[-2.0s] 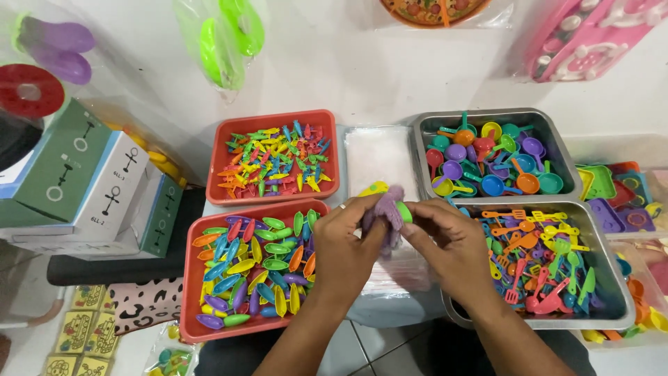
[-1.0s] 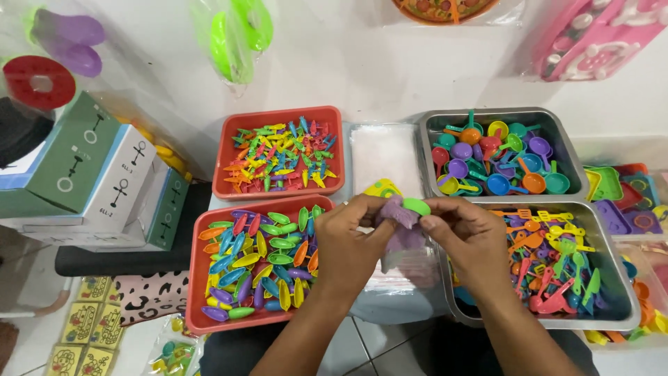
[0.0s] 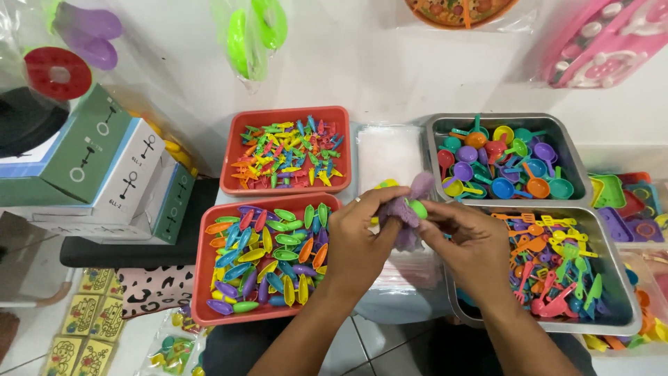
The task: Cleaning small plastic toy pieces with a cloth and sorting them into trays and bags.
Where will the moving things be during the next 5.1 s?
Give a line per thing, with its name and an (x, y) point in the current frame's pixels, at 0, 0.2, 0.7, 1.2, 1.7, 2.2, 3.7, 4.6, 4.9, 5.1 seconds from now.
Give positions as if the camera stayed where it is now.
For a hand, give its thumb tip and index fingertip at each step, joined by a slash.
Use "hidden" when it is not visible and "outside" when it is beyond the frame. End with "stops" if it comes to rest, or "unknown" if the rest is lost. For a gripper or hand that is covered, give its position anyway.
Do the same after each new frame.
purple cleaning cloth: (406, 210) (416, 210) (397, 215) (414, 218) (425, 221) (421, 238) (335, 177) (346, 178) (349, 179) (353, 183)
green toy pot: (417, 209) (423, 214) (411, 219) (419, 211) (433, 193) hidden (406, 245) stops
left hand: (400, 213)/(412, 194) (402, 215)/(415, 196) (390, 218)/(408, 206) (415, 226)/(417, 204) (414, 228)/(420, 187) (409, 213)/(428, 211) (305, 162)/(320, 161) (318, 160)/(332, 162) (324, 162)/(337, 165) (325, 165)/(342, 165)
right hand: (420, 224)/(422, 207) (420, 222)/(419, 210) (414, 232)/(413, 206) (427, 222)/(426, 210) (441, 203)/(438, 194) (433, 209)/(436, 201) (543, 179)/(544, 160) (532, 147)/(532, 135) (526, 155)/(522, 137) (534, 139)/(537, 131)

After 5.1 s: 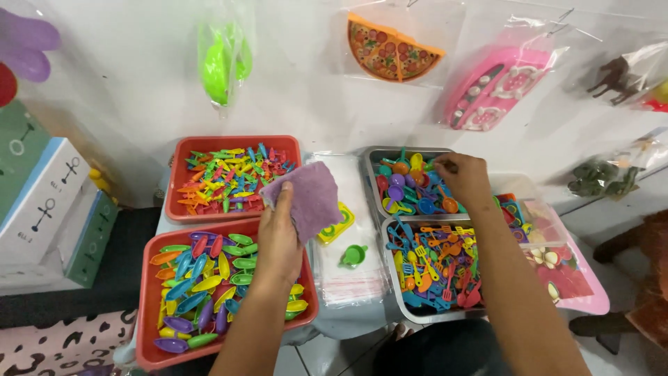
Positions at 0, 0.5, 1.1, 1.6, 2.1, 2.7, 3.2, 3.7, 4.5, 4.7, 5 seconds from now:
purple cleaning cloth: (308, 198) (318, 199) (317, 197) (320, 202) (350, 208) (358, 219) (373, 245) (368, 227) (361, 223) (368, 241) (362, 220)
teal toy pan: hidden hidden hidden (421, 169) (361, 200) (360, 202) hidden hidden hidden hidden (360, 212)
left hand: (284, 182)/(296, 184) (309, 181)/(310, 192) (307, 178)/(310, 190) (312, 184)/(318, 191) (341, 203)/(349, 225) (351, 226)/(358, 211) (361, 237)/(372, 218) (353, 211)/(355, 197) (346, 216)/(354, 197) (362, 232)/(368, 220) (345, 210)/(353, 196)
right hand: (436, 168)/(437, 162) (441, 168)/(442, 155) (415, 187)/(419, 183) (431, 172)/(426, 162) (372, 210)/(374, 202) (376, 223)/(373, 222) (389, 254)/(377, 246) (384, 241)/(374, 220) (379, 239)/(368, 224) (379, 245)/(376, 241) (378, 241)/(367, 220)

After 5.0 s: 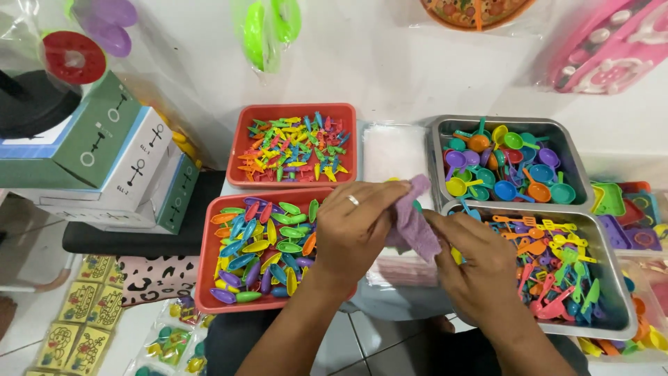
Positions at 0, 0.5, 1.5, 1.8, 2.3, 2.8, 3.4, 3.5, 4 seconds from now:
purple cleaning cloth: (414, 220) (410, 206) (408, 205) (410, 211) (419, 219) (429, 221) (414, 229) (413, 228) (377, 202)
teal toy pan: (417, 206) (406, 186) (407, 188) (415, 186) (418, 187) (425, 189) (452, 183) (457, 183) (478, 178)
left hand: (395, 205)/(406, 191) (398, 199)/(413, 194) (398, 201)/(387, 165) (394, 204)/(406, 187) (415, 206)/(417, 183) (419, 206)/(422, 196) (416, 214)/(412, 216) (420, 211)/(400, 228) (369, 183)/(381, 183)
right hand: (436, 243)/(425, 217) (436, 238)/(432, 216) (440, 230)/(434, 212) (432, 218)/(432, 208) (428, 219)/(427, 221) (427, 239)/(423, 242) (437, 209)/(429, 204) (431, 218)/(424, 203) (487, 177)/(482, 164)

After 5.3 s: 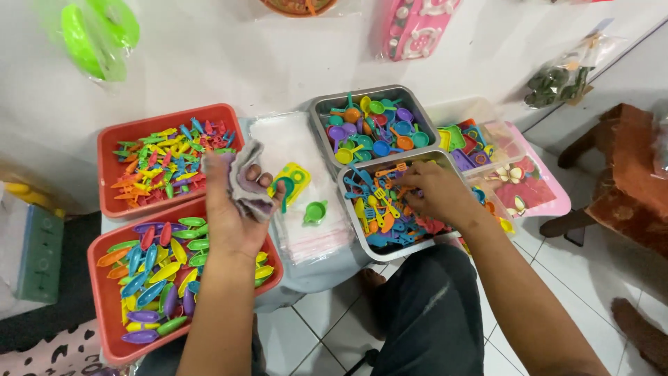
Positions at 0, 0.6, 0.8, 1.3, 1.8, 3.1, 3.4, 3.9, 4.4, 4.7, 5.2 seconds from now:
purple cleaning cloth: (246, 180) (265, 173) (267, 172) (283, 179) (307, 186) (320, 190) (315, 188) stops
orange toy utensil set: (395, 171) (433, 144) (412, 139) (314, 162) (328, 176) hidden (336, 201) (330, 183) (321, 155) (315, 162) (327, 164)
left hand: (213, 157)/(243, 163) (242, 157)/(245, 156) (233, 155)/(253, 147) (299, 181)/(295, 175) (305, 188)/(307, 195) (315, 189)/(310, 174) (310, 178)/(309, 182) (302, 189)/(311, 170) (316, 178)/(311, 170) (318, 179)/(295, 192) (319, 181)/(312, 187)
right hand: (409, 200)/(399, 189) (441, 148)/(441, 140) (423, 130)/(425, 126) (310, 175)/(321, 154) (328, 175)/(323, 161) (331, 180)/(316, 167) (328, 190)/(320, 172) (334, 177)/(330, 166) (331, 167)/(334, 160) (327, 179)/(329, 168) (337, 166)/(338, 158)

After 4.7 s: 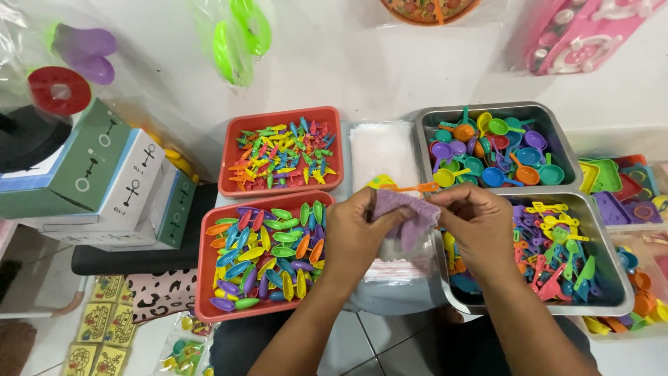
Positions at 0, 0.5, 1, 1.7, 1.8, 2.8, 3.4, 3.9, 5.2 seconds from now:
purple cleaning cloth: (407, 216) (408, 221) (405, 206) (391, 214) (399, 216) (403, 211) (411, 217) (382, 207) (362, 175)
orange toy utensil set: (417, 189) (430, 193) (439, 169) (426, 183) (424, 182) (427, 178) (436, 185) (455, 186) (447, 171)
left hand: (416, 214)/(388, 222) (417, 218)/(407, 222) (400, 198)/(402, 200) (364, 197)/(383, 189) (375, 201)/(396, 193) (397, 195)/(400, 199) (410, 213)/(401, 206) (370, 192)/(386, 175) (359, 185)/(356, 172)
right hand: (426, 211)/(432, 199) (442, 198)/(446, 189) (446, 196)/(446, 187) (419, 208)/(425, 204) (414, 207)/(418, 205) (409, 211)/(415, 205) (444, 206)/(433, 174) (478, 187)/(482, 179) (461, 180)/(465, 164)

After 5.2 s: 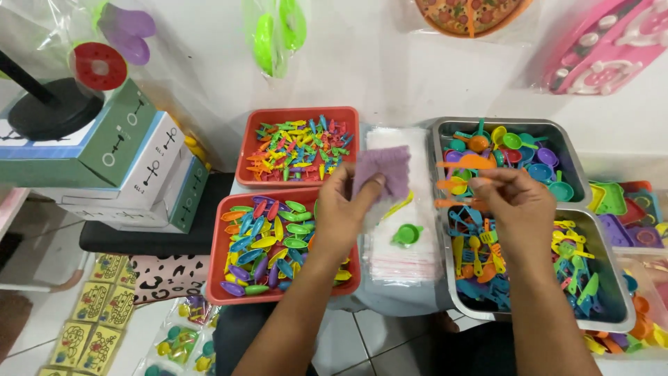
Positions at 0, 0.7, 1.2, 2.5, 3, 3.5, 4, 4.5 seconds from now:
purple cleaning cloth: (382, 175) (423, 215) (425, 225) (411, 217) (416, 246) (426, 245) (433, 243) (465, 192)
orange toy utensil set: (461, 180) hidden hidden hidden (416, 194) (408, 204) stops
left hand: (379, 184)/(376, 172) (424, 228)/(409, 214) (414, 224)/(412, 225) (426, 208)/(408, 209) (415, 214)/(420, 213) (418, 237)/(405, 238) (390, 222)/(386, 207) (305, 156)/(292, 149)
right hand: (475, 188)/(480, 174) (448, 203)/(450, 203) (454, 217)/(440, 175) (432, 222)/(432, 192) (430, 221)/(430, 200) (458, 210)/(455, 208) (449, 231)/(441, 223) (481, 187)/(476, 170)

